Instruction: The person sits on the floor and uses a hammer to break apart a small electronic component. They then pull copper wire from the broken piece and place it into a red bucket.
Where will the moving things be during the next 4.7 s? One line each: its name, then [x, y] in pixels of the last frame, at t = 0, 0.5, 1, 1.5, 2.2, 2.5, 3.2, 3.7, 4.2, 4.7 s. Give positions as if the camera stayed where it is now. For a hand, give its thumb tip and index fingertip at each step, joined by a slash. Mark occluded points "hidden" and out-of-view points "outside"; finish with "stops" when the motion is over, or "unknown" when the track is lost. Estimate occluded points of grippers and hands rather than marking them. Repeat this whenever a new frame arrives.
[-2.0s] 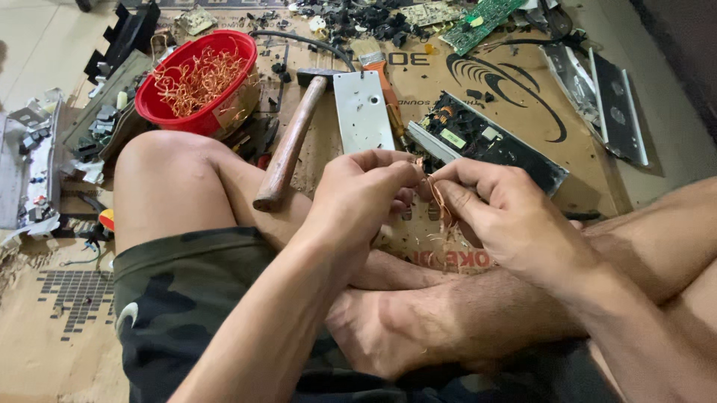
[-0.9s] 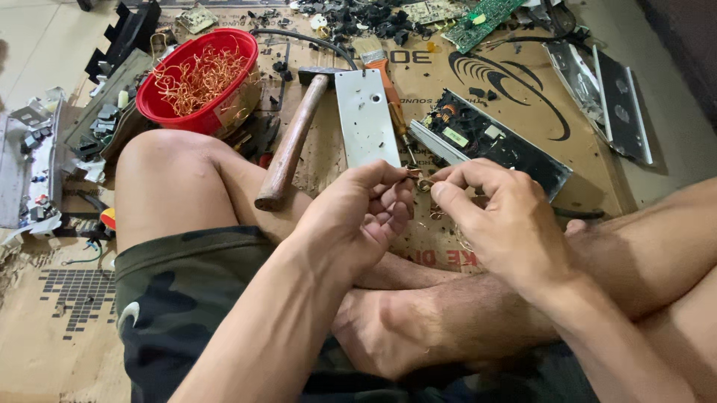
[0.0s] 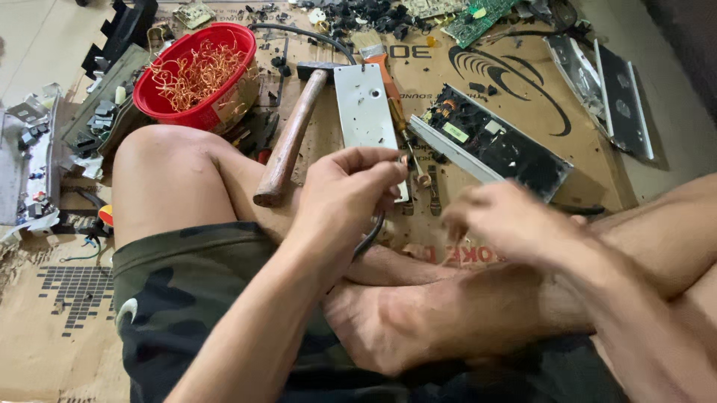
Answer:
small black coil core: [402, 161] [411, 174] [422, 176] [401, 159] [417, 181] [403, 152] [427, 179] [410, 170] [337, 107] [367, 123]
copper wire strand: [423, 186] [414, 222] [453, 211] [465, 216] [478, 167] [434, 209] [443, 204] [469, 168] [453, 207] [459, 197]
left hand: [405, 168]/[408, 164] [404, 176]/[411, 167] [408, 183]/[418, 179] [397, 169]/[403, 164] [406, 192]/[406, 188] [407, 162]/[401, 157] [421, 196]/[426, 189] [405, 179]/[402, 173] [341, 118]/[329, 112] [353, 126]/[365, 128]
right hand: [451, 215]/[438, 234] [414, 196]/[411, 212] [461, 161]/[454, 172] [460, 169]/[474, 188] [498, 132]/[507, 154] [445, 204]/[445, 207] [449, 150]/[459, 168] [506, 110]/[530, 140] [470, 173]/[481, 199] [473, 182]/[460, 205]

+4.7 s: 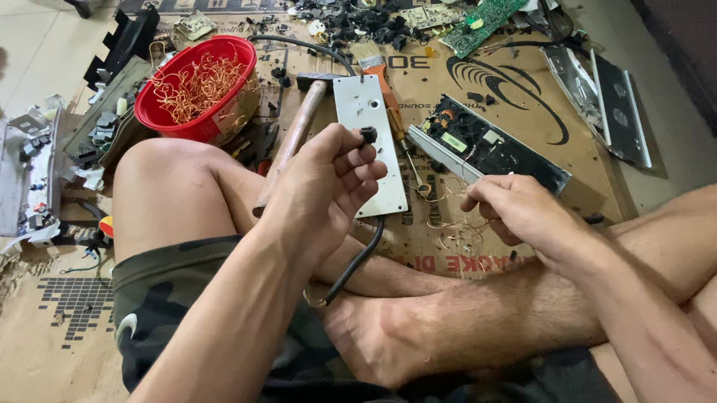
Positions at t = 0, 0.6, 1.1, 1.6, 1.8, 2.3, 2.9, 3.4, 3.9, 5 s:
small black coil core: [367, 135] [410, 170] [422, 185] [427, 192] [434, 185] [433, 184] [416, 198] [415, 191] [136, 98] hidden
copper wire strand: [459, 207] [459, 219] [448, 213] [442, 214] [441, 216] [436, 222] [414, 235] [409, 227] [324, 169] hidden
left hand: [354, 139]/[366, 140] [409, 161]/[413, 164] [403, 175]/[416, 189] [421, 185]/[424, 191] [396, 159]/[415, 182] [420, 183]/[423, 184] [416, 201]/[415, 198] [410, 189]/[408, 189] [150, 104]/[142, 107] [356, 110]/[342, 178]
right hand: [474, 192]/[461, 215] [445, 185]/[428, 195] [419, 182]/[415, 194] [434, 189]/[432, 205] [449, 187]/[449, 205] [439, 173]/[437, 199] [415, 205]/[409, 217] [429, 176]/[415, 214] [354, 119]/[325, 166] [336, 185]/[347, 208]

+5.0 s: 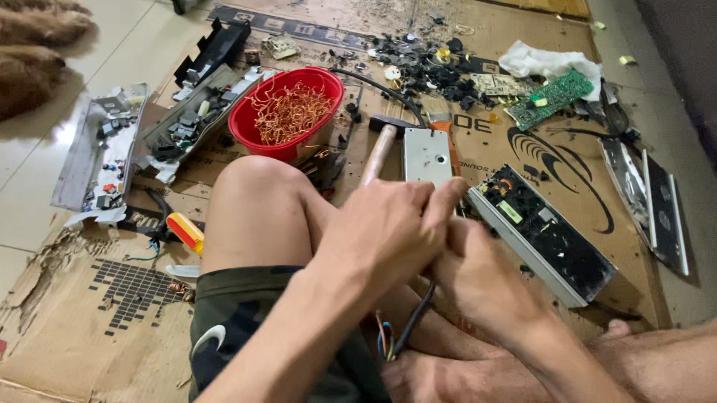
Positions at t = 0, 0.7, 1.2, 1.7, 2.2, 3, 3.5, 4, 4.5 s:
copper wire strand: hidden [559, 201] [515, 195] hidden hidden [300, 96] [304, 95] hidden hidden
left hand: [461, 183]/[424, 235] [562, 206]/[543, 266] [504, 173]/[474, 214] [427, 159]/[415, 197] [460, 170]/[413, 223] [303, 79]/[274, 107] [313, 118]/[297, 109] [309, 94]/[301, 101] [309, 96]/[306, 104]
right hand: [411, 237]/[413, 259] [555, 180]/[513, 229] [454, 265]/[433, 281] [483, 222]/[460, 247] [380, 229]/[407, 202] [484, 226]/[482, 194] [476, 226]/[464, 227] [488, 236]/[486, 226] [467, 252]/[481, 251]

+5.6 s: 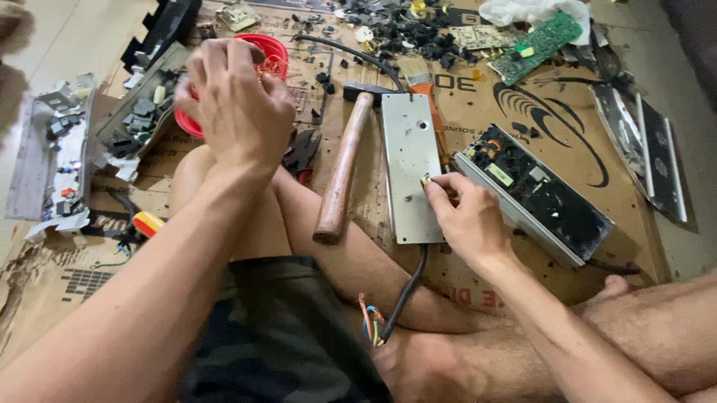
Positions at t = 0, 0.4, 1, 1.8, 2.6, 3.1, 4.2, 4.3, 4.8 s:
small yellow-taped transformer: [427, 180] [433, 172] [446, 209] [447, 230] [451, 249] [445, 240] [452, 234] [453, 234] [444, 221]
left hand: [262, 83]/[255, 66] [386, 152]/[395, 137] [449, 220]/[449, 202] [450, 239]/[444, 221] [448, 257]/[451, 246] [445, 251]/[447, 237] [450, 247]/[451, 226] [452, 244]/[453, 224] [446, 226]/[448, 207]
right hand: [429, 185]/[429, 188] [437, 179]/[435, 170] [444, 216]/[434, 209] [462, 232]/[460, 228] [468, 247]/[458, 255] [461, 248]/[454, 246] [467, 243]/[463, 245] [466, 243]/[460, 248] [447, 220]/[436, 227]

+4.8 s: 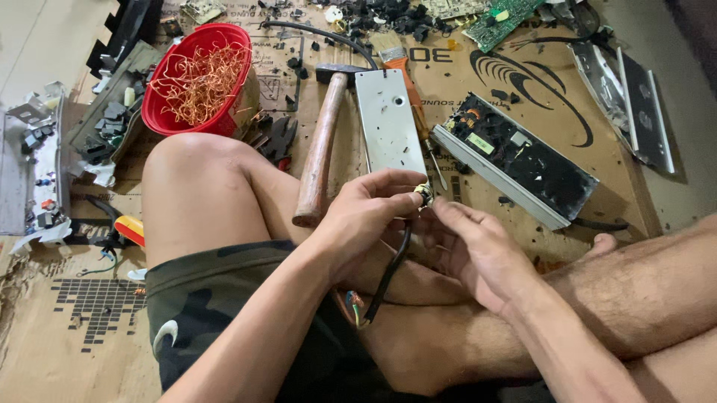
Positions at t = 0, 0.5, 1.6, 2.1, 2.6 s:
small yellow-taped transformer: [422, 195] [428, 208] [423, 194] [444, 208] [420, 190]
left hand: [424, 199]/[426, 180] [434, 204]/[418, 197] [423, 180]/[422, 192] [450, 184]/[441, 196] [415, 180]/[428, 191]
right hand: [422, 192]/[417, 203] [424, 218]/[419, 221] [444, 201]/[443, 207] [458, 199]/[457, 205] [462, 198]/[465, 208]

